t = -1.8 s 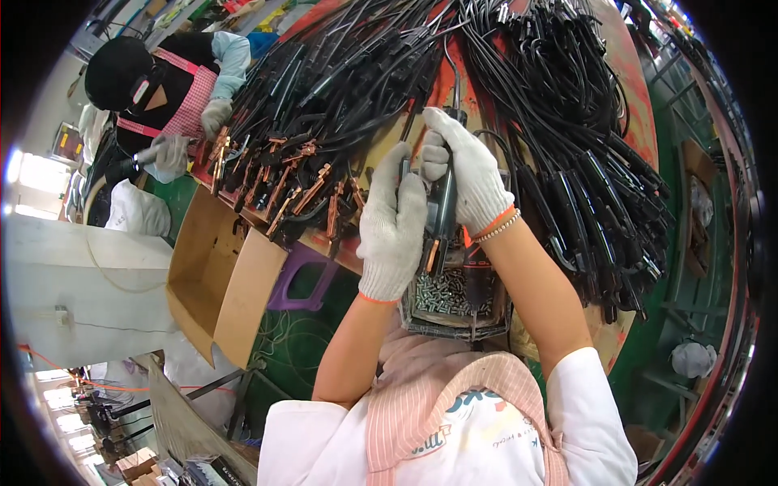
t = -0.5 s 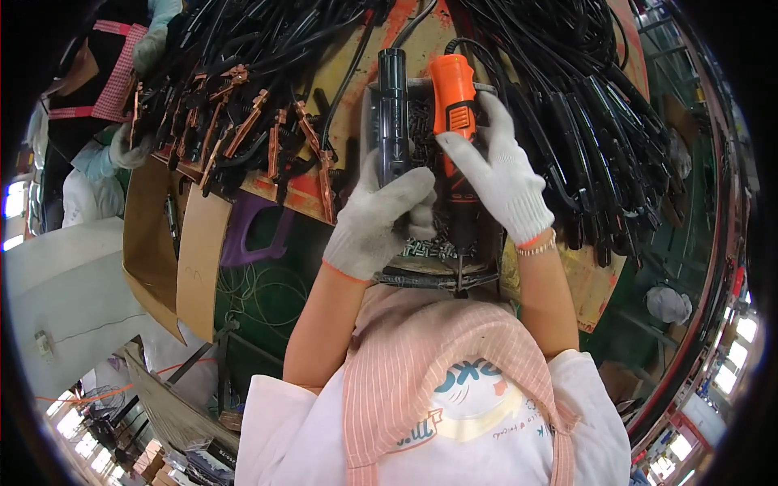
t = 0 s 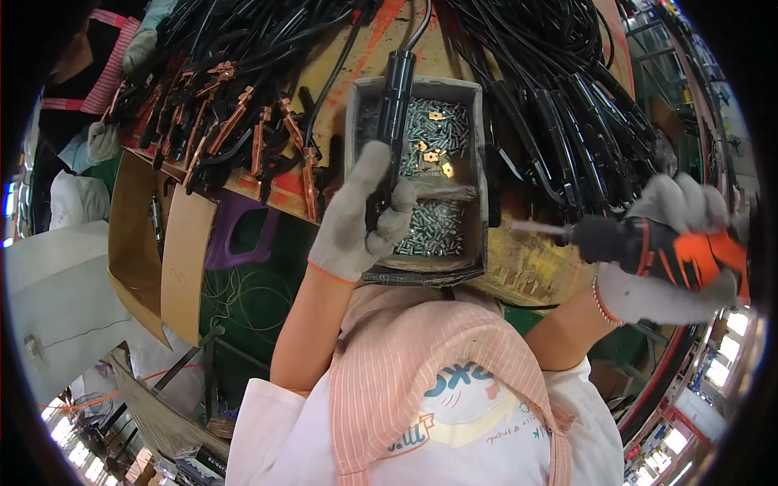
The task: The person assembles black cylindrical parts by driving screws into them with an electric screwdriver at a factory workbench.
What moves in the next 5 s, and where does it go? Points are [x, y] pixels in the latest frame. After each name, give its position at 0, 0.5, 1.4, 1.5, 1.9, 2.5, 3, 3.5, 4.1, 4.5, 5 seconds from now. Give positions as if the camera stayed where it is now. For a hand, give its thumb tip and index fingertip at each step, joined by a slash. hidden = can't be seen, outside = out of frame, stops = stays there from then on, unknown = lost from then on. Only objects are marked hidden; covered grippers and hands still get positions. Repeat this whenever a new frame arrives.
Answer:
orange and black electric screwdriver: [669, 253] [610, 250] [625, 251] [628, 252] [616, 235] [595, 230] [587, 240] [569, 244] [605, 176] [548, 131] [605, 151]
black cylindrical electrode holder with cable: [390, 140] [403, 143] [409, 144] [409, 143] [410, 142] [409, 148] [409, 148] [409, 144] [376, 135] [363, 129] [395, 143]
left hand: [379, 152]/[404, 156] [435, 190]/[418, 163] [437, 184]/[414, 157] [436, 178]/[418, 159] [402, 152]/[413, 162] [352, 142]/[412, 158] [356, 145]/[412, 154] [365, 141]/[412, 149] [349, 155]/[395, 152] [349, 176]/[380, 145] [425, 193]/[403, 170]
right hand: [723, 297]/[720, 216] [597, 244]/[640, 214] [623, 241]/[698, 223] [631, 246]/[703, 222] [609, 221]/[636, 174] [573, 239]/[695, 199] [566, 236]/[624, 184] [519, 222]/[586, 174] [538, 200]/[647, 110] [491, 124]/[515, 104] [624, 138]/[616, 124]

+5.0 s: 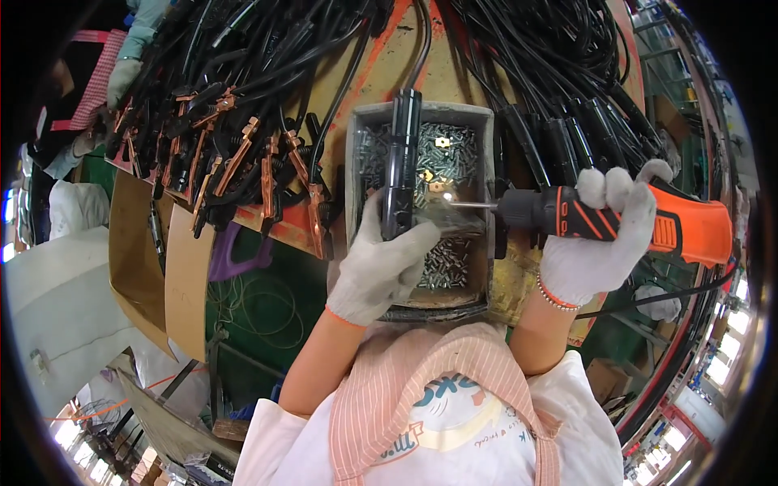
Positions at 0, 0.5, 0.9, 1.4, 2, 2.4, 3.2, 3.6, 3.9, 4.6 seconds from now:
orange and black electric screwdriver: [620, 216] [604, 192] [589, 192] [583, 194] [604, 278] [599, 265] [665, 335] [670, 309] [443, 177] [456, 196]
black cylindrical electrode holder with cable: [400, 176] [405, 174] [404, 173] [406, 174] [413, 172] [415, 173] [535, 161] [575, 186] hidden hidden
black cylindrical electrode holder with cable: [319, 214] [319, 214] [319, 214] [319, 214] [319, 214] [319, 214] [319, 214] [319, 214] [313, 185] [318, 206]
left hand: [432, 232]/[409, 201] [437, 230]/[411, 200] [435, 230]/[401, 196] [435, 231]/[408, 197] [438, 229]/[403, 192] [439, 233]/[405, 192] [559, 239]/[534, 213] [591, 245]/[563, 159] [339, 209]/[337, 197] [314, 247]/[313, 240]
right hand: [640, 195]/[634, 178] [628, 161]/[636, 152] [627, 164]/[628, 152] [611, 160]/[612, 148] [653, 310]/[632, 231] [524, 257]/[610, 204] [679, 336]/[709, 308] [692, 328]/[707, 280] [432, 175]/[475, 110] [405, 1]/outside

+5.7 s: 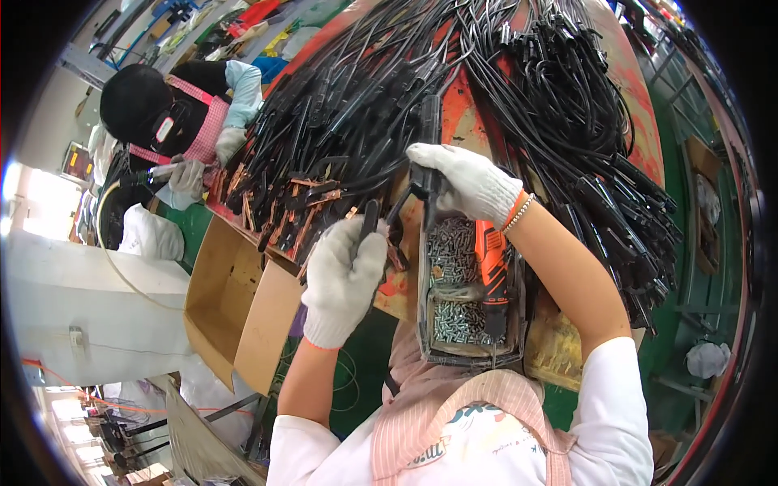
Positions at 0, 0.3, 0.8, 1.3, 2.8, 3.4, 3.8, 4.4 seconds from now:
orange and black electric screwdriver: [492, 267] [492, 267] [492, 267] [492, 267] [498, 255] [637, 341] [605, 328] [612, 328]
black cylindrical electrode holder with cable: [395, 219] [445, 242] [453, 248] [460, 252] [432, 268] [462, 266] [462, 262] [456, 258]
left hand: [377, 235]/[380, 234] [415, 248]/[415, 222] [421, 230]/[411, 197] [435, 234]/[439, 205] [442, 282]/[454, 278] [478, 306]/[476, 278] [481, 296]/[473, 283] [479, 292]/[472, 280]
right hand: [413, 147]/[415, 165] [441, 122]/[439, 136] [453, 168]/[451, 176] [453, 165]/[452, 176] [489, 273]/[519, 224] [668, 388]/[682, 301] [574, 304]/[608, 288] [615, 318]/[603, 305]

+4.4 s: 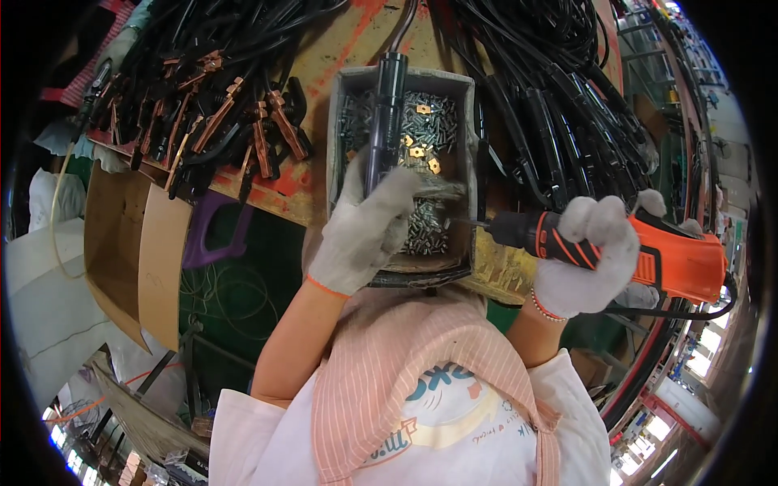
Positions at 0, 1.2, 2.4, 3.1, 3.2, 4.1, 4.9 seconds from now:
orange and black electric screwdriver: [614, 249] [593, 254] [569, 158] [623, 197] [613, 195] [604, 218] [581, 202]
black cylindrical electrode holder with cable: [384, 136] [385, 147] [363, 134] [383, 143] [384, 143] [396, 142] [400, 142]
left hand: [418, 183]/[404, 170] [325, 154]/[393, 149] [396, 196]/[385, 169] [418, 200]/[385, 165] [417, 203]/[383, 165] [423, 197]/[386, 157] [425, 200]/[390, 164]
right hand: [622, 236]/[606, 217] [618, 236]/[615, 188] [523, 126]/[569, 103] [664, 182]/[659, 166] [664, 180]/[659, 160] [593, 178]/[603, 152] [527, 148]/[576, 143]

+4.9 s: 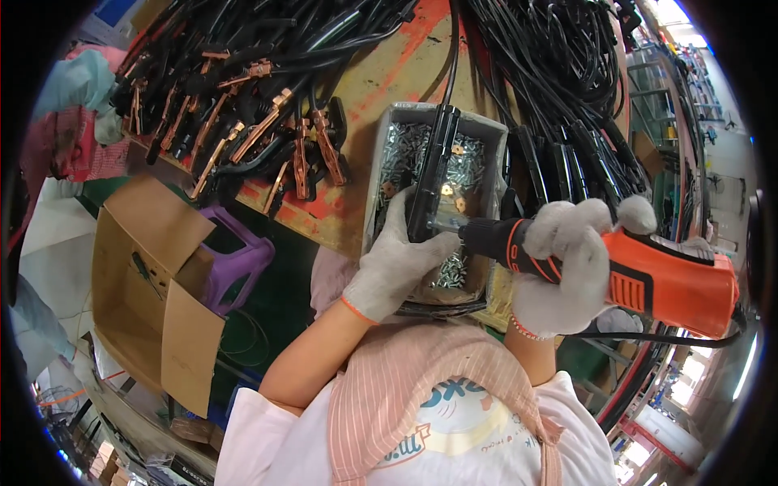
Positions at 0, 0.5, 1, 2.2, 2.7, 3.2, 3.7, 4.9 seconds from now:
orange and black electric screwdriver: [604, 267] [679, 342] [655, 362] [489, 248] [516, 286] [428, 99] [456, 109] [422, 123]
black cylindrical electrode holder with cable: [434, 180] [438, 182] [585, 205] hidden hidden hidden hidden hidden
left hand: [455, 239]/[419, 198] [456, 248]/[442, 214] [578, 285]/[557, 207] [357, 275]/[359, 248] [285, 297]/[272, 285] [363, 245]/[350, 233] [322, 291]/[312, 281] [156, 157]/[160, 139]
right hand: [574, 224]/[607, 221] [647, 311]/[671, 276] [637, 351]/[668, 325] [457, 256]/[472, 197] [503, 238]/[538, 169] [432, 115]/[460, 78] [480, 138]/[442, 127] [403, 106]/[446, 75]

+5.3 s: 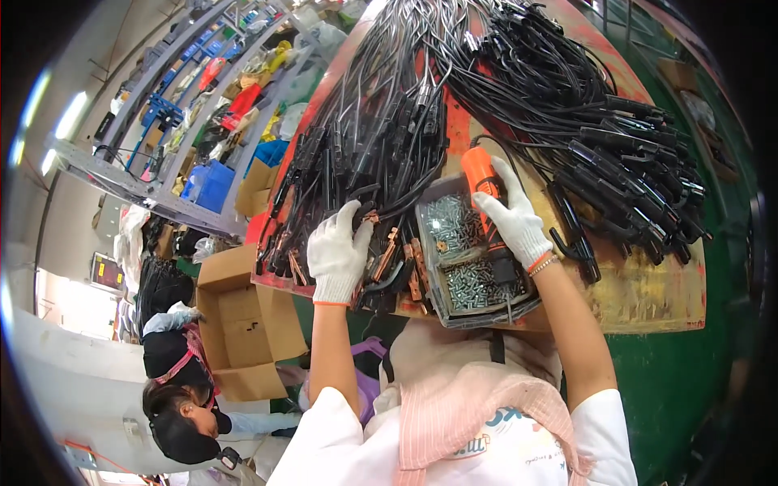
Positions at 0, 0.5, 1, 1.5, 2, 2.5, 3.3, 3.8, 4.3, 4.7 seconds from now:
orange and black electric screwdriver: [490, 213] [489, 202] [490, 193] [488, 200] [470, 183] [470, 183] hidden hidden hidden [486, 198]
black cylindrical electrode holder with cable: [365, 214] [365, 214] [358, 204] [425, 211] [465, 229] [450, 199] [446, 204] [467, 183] [475, 196] [459, 229]
left hand: [368, 225]/[354, 206] [421, 283]/[417, 264] [372, 205]/[363, 207] [439, 225]/[424, 220] [473, 219]/[448, 216] [428, 215]/[424, 192] [427, 202]/[418, 178] [459, 208]/[456, 179] [502, 239]/[467, 188] [469, 273]/[468, 259]
right hand: [478, 200]/[495, 166] [498, 207]/[508, 175] [489, 217]/[501, 181] [502, 202]/[515, 169] [450, 133]/[462, 126] [445, 180]/[445, 195] [446, 143]/[447, 148] [464, 126]/[459, 136] [461, 136]/[487, 131] [484, 230]/[503, 186]

